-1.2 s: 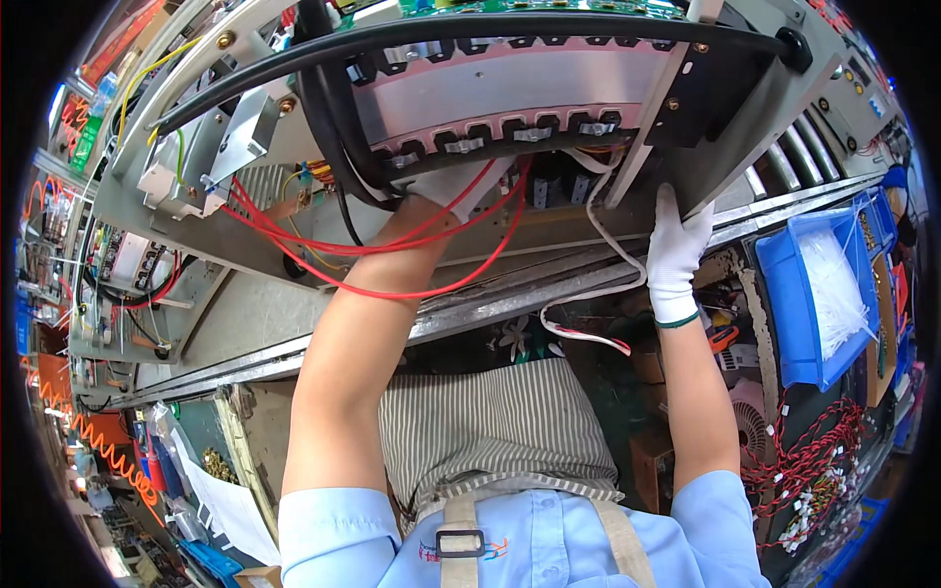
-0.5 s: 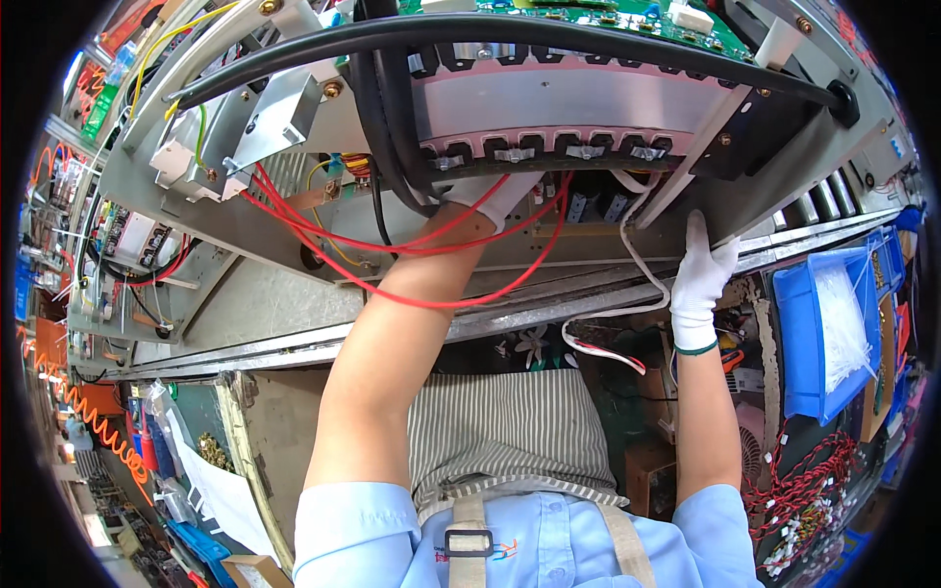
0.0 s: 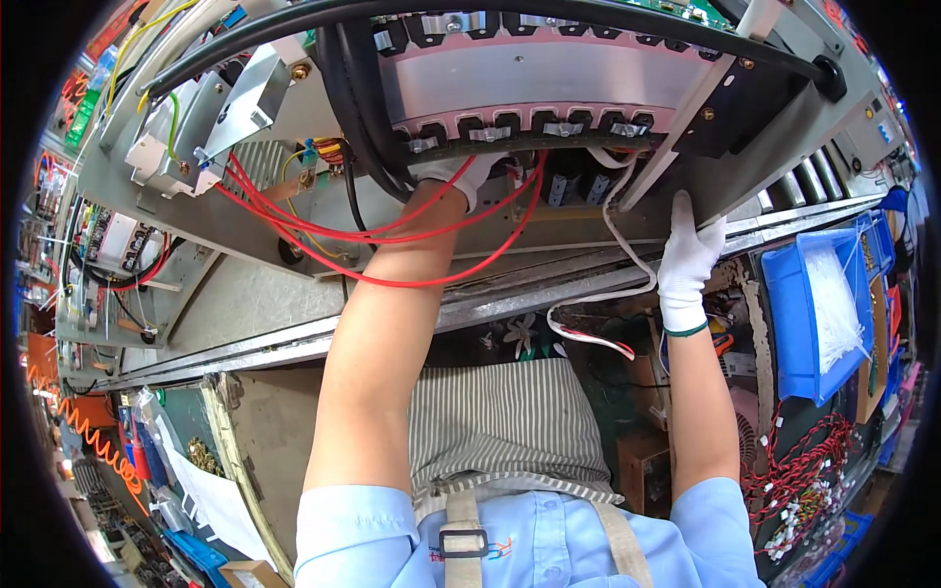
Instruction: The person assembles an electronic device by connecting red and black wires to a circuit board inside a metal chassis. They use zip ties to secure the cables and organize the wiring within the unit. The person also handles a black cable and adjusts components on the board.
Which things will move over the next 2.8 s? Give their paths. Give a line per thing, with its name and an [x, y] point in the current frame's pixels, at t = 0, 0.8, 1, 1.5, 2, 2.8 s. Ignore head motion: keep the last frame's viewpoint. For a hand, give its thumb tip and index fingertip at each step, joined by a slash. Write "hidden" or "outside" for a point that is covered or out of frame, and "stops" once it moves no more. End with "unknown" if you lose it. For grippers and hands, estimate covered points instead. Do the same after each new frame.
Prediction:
long red wire: [404, 284] [383, 335] [355, 408] [360, 396] [371, 375] [365, 268]
red wire: [357, 234] [361, 255] stops
left hand: [517, 119]/[507, 79] [527, 146]/[515, 110] [579, 252]/[567, 199] [594, 287]/[595, 219] [591, 300]/[586, 248] [520, 117]/[514, 85]
right hand: [681, 195]/[692, 178] [679, 213]/[709, 186] [616, 291]/[619, 258] [586, 292]/[577, 304] [605, 271]/[596, 281] [728, 211]/[713, 189]

